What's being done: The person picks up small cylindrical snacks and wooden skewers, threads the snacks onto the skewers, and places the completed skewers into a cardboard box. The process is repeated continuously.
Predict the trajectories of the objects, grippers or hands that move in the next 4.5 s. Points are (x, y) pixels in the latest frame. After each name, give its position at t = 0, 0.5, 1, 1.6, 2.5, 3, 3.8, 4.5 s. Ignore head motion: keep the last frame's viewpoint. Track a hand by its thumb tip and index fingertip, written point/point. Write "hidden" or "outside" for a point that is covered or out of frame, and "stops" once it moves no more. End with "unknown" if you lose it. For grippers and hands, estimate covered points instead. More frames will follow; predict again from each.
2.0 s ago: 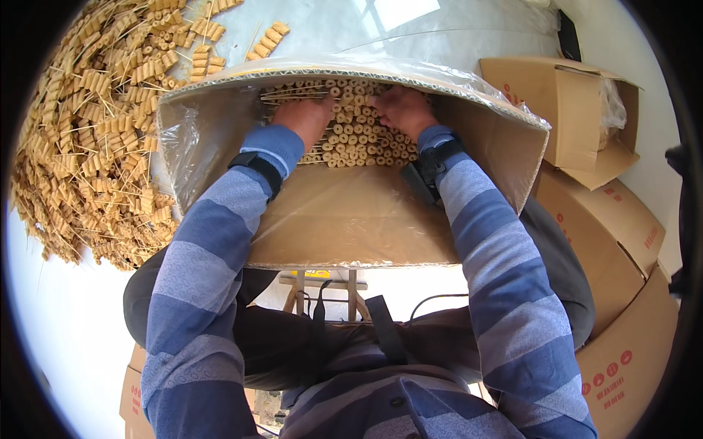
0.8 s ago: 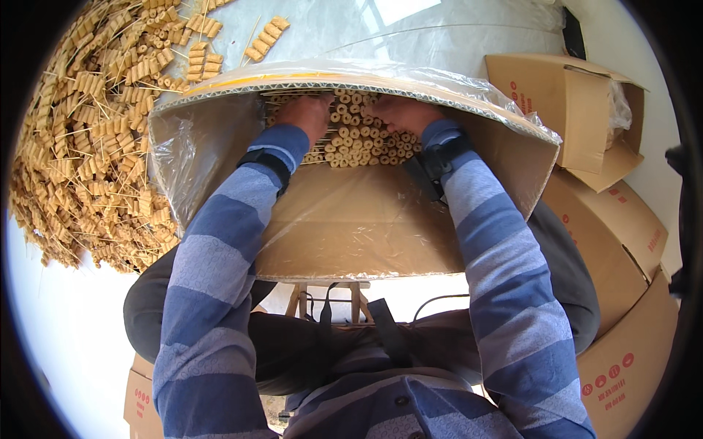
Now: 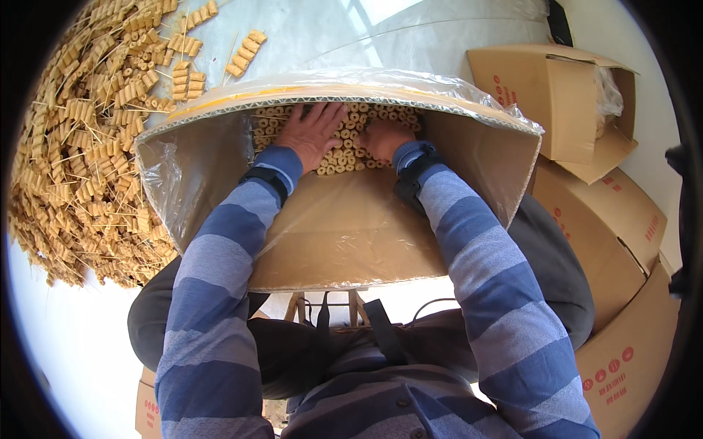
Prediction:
plastic-lined open cardboard box: (341, 184) (341, 184) (341, 184) (341, 184) (327, 120) (337, 104) (348, 110) (347, 106)
bunch of snack skewers: (351, 123) (352, 118) (353, 112) (352, 103) hidden hidden hidden hidden
bunch of snack skewers: hidden hidden hidden hidden hidden hidden (187, 230) (200, 217)
left hand: (338, 139)/(344, 105) (336, 153)/(343, 106) (336, 151)/(344, 106) (336, 145)/(347, 107) (177, 196)/(181, 194) (205, 131)/(208, 128) (203, 237)/(202, 229) (213, 231)/(212, 231)
right hand: (358, 134)/(377, 149) (357, 137)/(374, 147) (354, 136)/(369, 136) (366, 134)/(374, 135) (375, 192)/(361, 178) (410, 202)/(383, 180) (409, 191)/(388, 174) (404, 188)/(386, 171)

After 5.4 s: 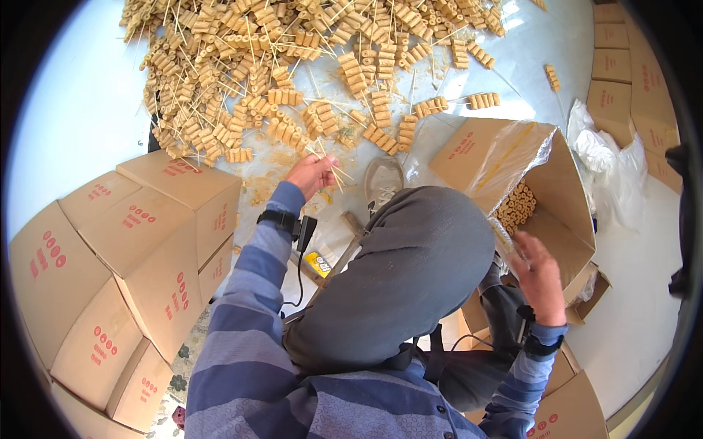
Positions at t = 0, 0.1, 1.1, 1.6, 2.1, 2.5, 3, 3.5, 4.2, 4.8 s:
bunch of snack skewers: (299, 130) (297, 128) (543, 42) (565, 78) (582, 102) (612, 176) (577, 290) (557, 333) (505, 344) (507, 350)
left hand: (330, 156)/(333, 160) (331, 160)/(334, 164) (348, 98)/(355, 107) (311, 100)/(314, 107) (349, 121)/(350, 116) (298, 109)/(293, 111) (509, 340)/(503, 328) (501, 384)/(510, 356) (505, 334)/(514, 315) (496, 362)/(527, 311)
right hand: (517, 254)/(520, 234) (527, 243)/(531, 223) (519, 88)/(498, 89) (542, 138)/(522, 130) (554, 163)/(533, 153) (577, 221)/(560, 209) (519, 345)/(496, 334) (507, 368)/(495, 354) (475, 371)/(468, 356) (485, 371)/(465, 367)

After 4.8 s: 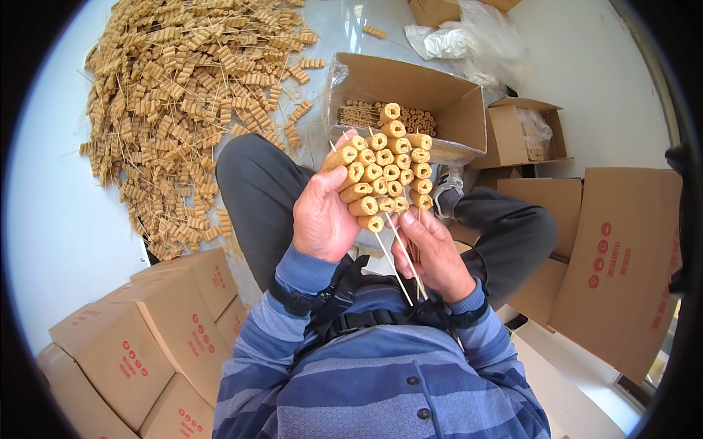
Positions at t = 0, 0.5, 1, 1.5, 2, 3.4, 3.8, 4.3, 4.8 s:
bunch of snack skewers: (382, 170) (373, 178) (357, 188) (349, 187) (352, 184) (371, 103) (391, 106) (364, 140) hidden
left hand: (338, 165)/(357, 133) (325, 175)/(367, 158) (311, 176)/(351, 154) (301, 177)/(346, 147) (304, 178)/(343, 149) (343, 129)/(338, 78) (191, 113)/(186, 100) (246, 197)/(233, 192) (262, 239)/(252, 234)
right hand: (409, 212)/(390, 224) (400, 222)/(378, 228) (388, 239)/(367, 250) (397, 208)/(383, 227) (391, 209)/(403, 211) (377, 147)/(386, 78) (402, 124)/(401, 87) (365, 154)/(359, 124) (384, 157)/(374, 133)

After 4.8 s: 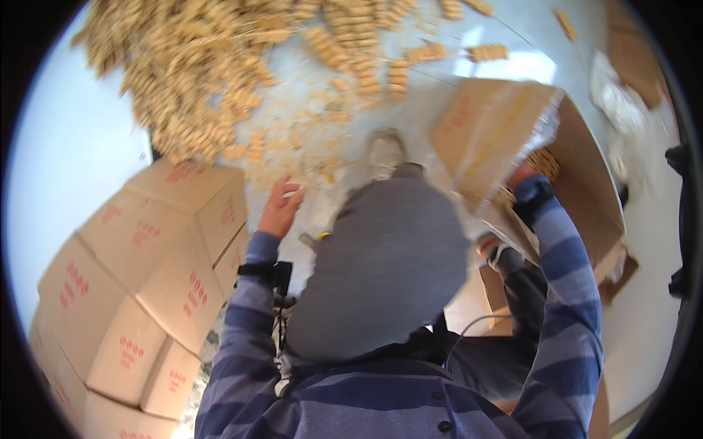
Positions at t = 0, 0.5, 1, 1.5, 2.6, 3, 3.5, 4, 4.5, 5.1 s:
bunch of snack skewers: hidden hidden (241, 150) (272, 113) (251, 109) (279, 52) (305, 56) (241, 65) (363, 14) outside
left hand: (297, 194)/(286, 175) (269, 182)/(251, 174) (258, 161)/(257, 161) (298, 141)/(302, 147) (249, 140)/(245, 139) (279, 90)/(276, 82) (288, 81)/(283, 83) (266, 98)/(283, 113) (332, 121)/(355, 152) (355, 61)/(385, 78)
right hand: (486, 173)/(492, 134) (516, 162)/(519, 140) (546, 176)/(549, 156) (556, 197)/(564, 170) (550, 217)/(558, 192) (549, 229)/(558, 204) (552, 239)/(560, 216) (513, 198)/(509, 165) (392, 38)/(366, 69) (467, 20)/(434, 42)

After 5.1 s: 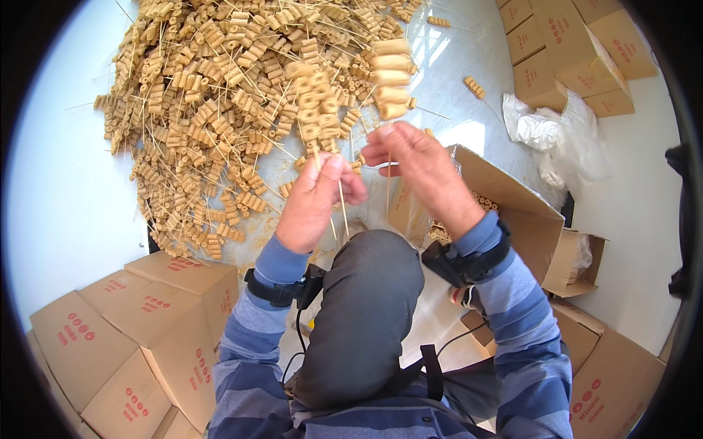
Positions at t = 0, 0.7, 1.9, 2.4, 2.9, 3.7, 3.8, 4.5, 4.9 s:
bunch of snack skewers: (343, 101) (391, 79) (490, 115) (500, 137) (491, 163) (526, 202) (532, 208) (498, 315) (489, 357)
left hand: (333, 158)/(349, 167) (396, 181)/(403, 177) (294, 221)/(290, 220) (275, 202)/(267, 207) (220, 197)/(224, 182) (205, 172)/(198, 182) (205, 168)/(200, 183) (465, 358)/(474, 313) (425, 376)/(484, 297)
right hand: (384, 124)/(371, 141) (381, 122)/(371, 137) (484, 168)/(483, 176) (490, 191)/(492, 198) (483, 209)/(487, 216) (483, 243)/(462, 248) (487, 248)/(460, 252) (462, 368)/(438, 373) (460, 388)/(434, 389)

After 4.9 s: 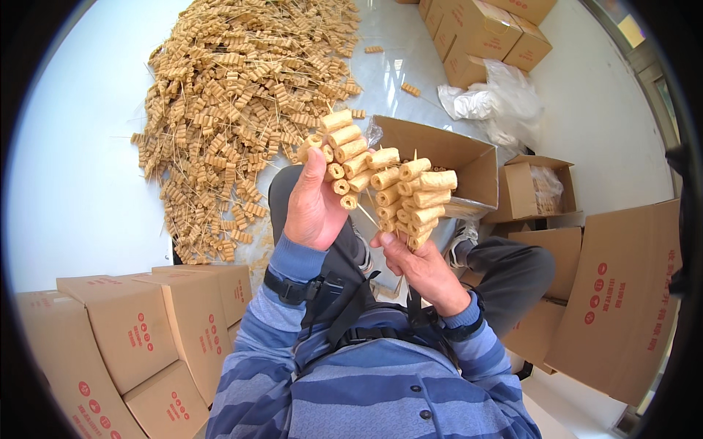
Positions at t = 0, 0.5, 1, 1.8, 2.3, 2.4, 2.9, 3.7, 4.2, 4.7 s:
bunch of snack skewers: (379, 178) (390, 184) (384, 182) (401, 198) (392, 207) (391, 208) (393, 208) (375, 194) (367, 194) (362, 200)
left hand: (308, 152)/(344, 132) (315, 156)/(341, 142) (320, 163)/(343, 143) (352, 196)/(377, 164) (349, 205)/(390, 173) (348, 210)/(394, 176) (347, 204)/(397, 186) (338, 203)/(373, 163) (335, 202)/(366, 165) (340, 211)/(370, 163)
right hand: (388, 232)/(375, 247) (401, 234)/(386, 242) (413, 234)/(400, 244) (411, 234)/(389, 263) (407, 241)/(387, 276) (409, 238)/(388, 271) (402, 241)/(390, 278) (434, 210)/(443, 204) (398, 223)/(404, 216) (397, 237)/(402, 217)

